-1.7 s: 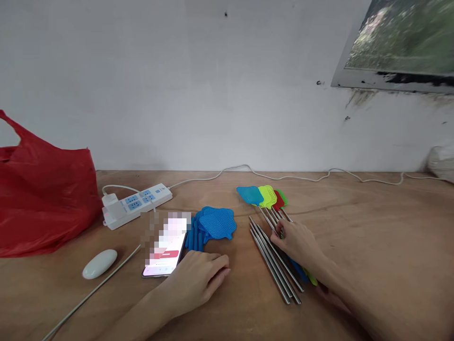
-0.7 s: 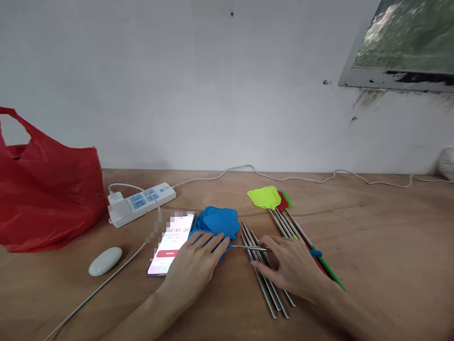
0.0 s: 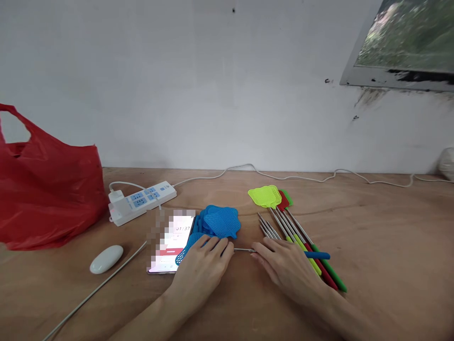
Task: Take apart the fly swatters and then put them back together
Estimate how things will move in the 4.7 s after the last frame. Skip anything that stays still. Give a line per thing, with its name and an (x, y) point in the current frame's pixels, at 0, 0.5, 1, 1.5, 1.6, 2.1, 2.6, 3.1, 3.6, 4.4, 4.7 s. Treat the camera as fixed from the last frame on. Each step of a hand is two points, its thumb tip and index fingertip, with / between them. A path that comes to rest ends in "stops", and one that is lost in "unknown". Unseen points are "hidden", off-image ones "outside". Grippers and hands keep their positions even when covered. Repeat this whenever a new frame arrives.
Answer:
blue fly swatter head: (184, 253) (187, 240) (190, 226) (242, 215) (242, 215) (239, 217) (222, 222) stops
telescopic metal rod of the blue swatter: (248, 250) (246, 262) (262, 238) (260, 245) (260, 247) (263, 245) (263, 246) (257, 249) (258, 255) (254, 244) (252, 252)
blue handle grip: (317, 255) (326, 255) (335, 257) (328, 260) (324, 259) (327, 259) (328, 256) hidden hidden hidden (327, 241)
left hand: (218, 252)/(228, 251) (219, 263)/(215, 273) (222, 243)/(227, 246) (225, 246)/(233, 236) (226, 243)/(234, 229) (234, 233)/(236, 226) (228, 246)/(230, 235) (234, 253)/(226, 265) (235, 260)/(224, 269) (226, 249)/(213, 263) (230, 258)/(222, 270)
right hand: (258, 253)/(256, 257) (261, 259)/(253, 257) (268, 241)/(265, 245) (264, 249)/(262, 250) (264, 252)/(262, 251) (271, 253)/(268, 254) (271, 251)/(268, 253) (272, 250)/(269, 248) (271, 255)/(279, 261) (289, 231)/(295, 251) (271, 248)/(272, 253)

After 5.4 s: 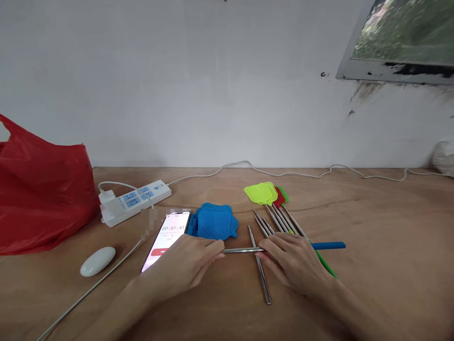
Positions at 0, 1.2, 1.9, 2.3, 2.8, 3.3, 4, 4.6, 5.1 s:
telescopic metal rod of the blue swatter: (243, 250) (245, 266) (240, 280) (240, 283) (243, 263) (255, 213) (248, 213) (234, 237) (237, 250)
blue handle grip: (328, 245) (272, 256) (270, 220) (257, 242) (238, 268) (247, 254) (199, 251) (197, 265) (197, 265)
left hand: (218, 251)/(207, 265) (229, 269)/(222, 276) (228, 283)/(226, 293) (225, 288)/(230, 292) (232, 265)/(242, 259) (232, 265)/(241, 261) (206, 239)/(205, 243) (177, 208)/(193, 204) (190, 216)/(205, 218)
right hand: (263, 250)/(266, 255) (283, 237)/(287, 255) (274, 227)/(277, 228) (283, 226)/(273, 236) (261, 268)/(263, 268) (274, 228)/(275, 240) (272, 231)/(276, 244) (276, 238)/(269, 238) (270, 252)/(264, 250)

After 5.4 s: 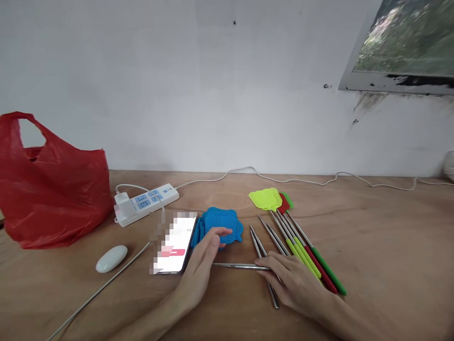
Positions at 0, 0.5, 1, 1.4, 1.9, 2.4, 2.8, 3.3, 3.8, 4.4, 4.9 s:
telescopic metal rod of the blue swatter: (245, 266) (243, 254) (253, 247) (252, 251) (253, 259) (253, 249) (264, 230) (266, 261) stops
lime green fly swatter head: (265, 199) (265, 199) (265, 199) (265, 199) (265, 199) (265, 199) (265, 199) (265, 199) (265, 199) (261, 197) (241, 188)
telescopic metal rod of the lime swatter: hidden hidden hidden hidden hidden hidden hidden hidden (283, 225) (280, 222) (263, 220)
lime green handle grip: hidden hidden hidden hidden hidden hidden hidden hidden (307, 272) (313, 273) (293, 264)
left hand: (216, 235)/(228, 234) (211, 232)/(221, 223) (224, 244)/(215, 260) (227, 249)/(219, 270) (235, 261)/(218, 282) (229, 247)/(219, 270) (229, 254)/(218, 271) (228, 258)/(220, 272) (234, 273)/(230, 281) (233, 268)/(229, 280) (231, 265)/(227, 276)
right hand: (267, 269)/(259, 268) (266, 259)/(257, 251) (275, 253)/(268, 248) (277, 256)/(270, 249) (278, 261)/(270, 257) (274, 253)/(268, 251) (279, 246)/(268, 241) (283, 241)/(279, 242) (287, 238)/(294, 243) (286, 234)/(292, 241) (274, 237)/(268, 226)

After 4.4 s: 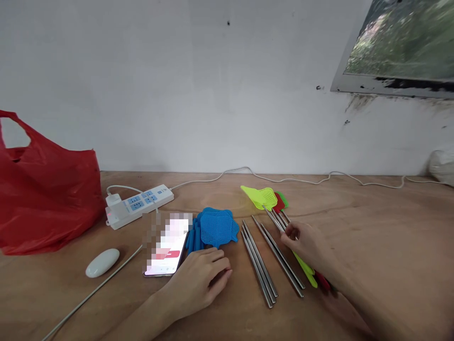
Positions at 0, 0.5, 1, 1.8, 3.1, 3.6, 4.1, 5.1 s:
lime green fly swatter head: (256, 197) (235, 188) (306, 183) (319, 160) (214, 231) (224, 242) (227, 242) (218, 231)
telescopic metal rod of the lime swatter: (275, 222) (258, 220) (279, 223) (295, 213) (256, 239) (253, 252) (249, 252) (296, 240)
lime green handle grip: (306, 271) (287, 263) (258, 257) (277, 249) hidden (328, 277) (329, 280) (314, 306)
left hand: (228, 268)/(224, 280) (226, 265)/(222, 276) (226, 266)/(222, 276) (225, 267)/(222, 278) (216, 242)/(225, 237) (224, 259)/(236, 254) (223, 251)/(232, 250) (192, 240)/(214, 232)
right hand: (281, 233)/(287, 240) (269, 236)/(263, 225) (267, 240)/(265, 236) (280, 229)/(275, 231) (269, 244)/(265, 247) (257, 255)/(260, 265) (253, 254)/(253, 259) (292, 212)/(283, 231)

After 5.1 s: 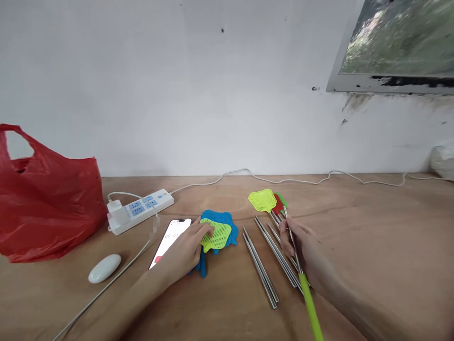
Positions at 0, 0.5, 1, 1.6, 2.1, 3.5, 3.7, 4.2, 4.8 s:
lime green fly swatter head: (216, 235) (217, 236) (217, 236) (217, 236) (217, 236) (217, 236) (217, 236) (226, 234) (219, 226)
telescopic metal rod of the lime swatter: (293, 242) (272, 230) (270, 236) (277, 237) (274, 242) (274, 245) stops
lime green handle grip: (311, 308) (240, 260) (240, 259) (206, 242) (191, 240) (191, 255) (193, 257) (193, 245) (193, 245)
left hand: (192, 244)/(213, 236) (233, 256)/(238, 254) (235, 266)/(231, 284) (208, 244)/(202, 257) (195, 240)/(186, 257) (197, 236)/(184, 253) (198, 234)/(184, 252) (221, 259)/(232, 248) (218, 245)/(223, 236)
right hand: (288, 215)/(281, 233) (278, 219)/(273, 228) (275, 226)/(272, 237) (283, 217)/(280, 230) (279, 220)/(277, 234) (278, 221)/(276, 237) stops

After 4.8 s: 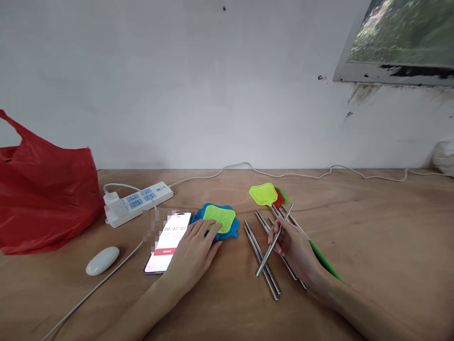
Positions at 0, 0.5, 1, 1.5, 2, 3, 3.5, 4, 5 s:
telescopic metal rod of the lime swatter: (275, 241) (270, 222) (245, 254) (245, 259) (240, 257) (250, 274) (247, 271) (250, 260) (243, 260)
left hand: (218, 239)/(223, 229) (218, 240)/(223, 243) (228, 253)/(232, 247) (237, 262)/(232, 268) (231, 256)/(223, 268) (235, 274)/(231, 287) (221, 269)/(216, 283) (227, 261)/(226, 273) (184, 223)/(202, 209)
right hand: (279, 216)/(276, 231) (268, 226)/(255, 233) (255, 258)/(251, 260) (254, 261)/(250, 262) (251, 260)/(255, 268) (260, 277)/(269, 288) (267, 274)/(280, 288) (269, 265)/(279, 278) (286, 263)/(277, 262)

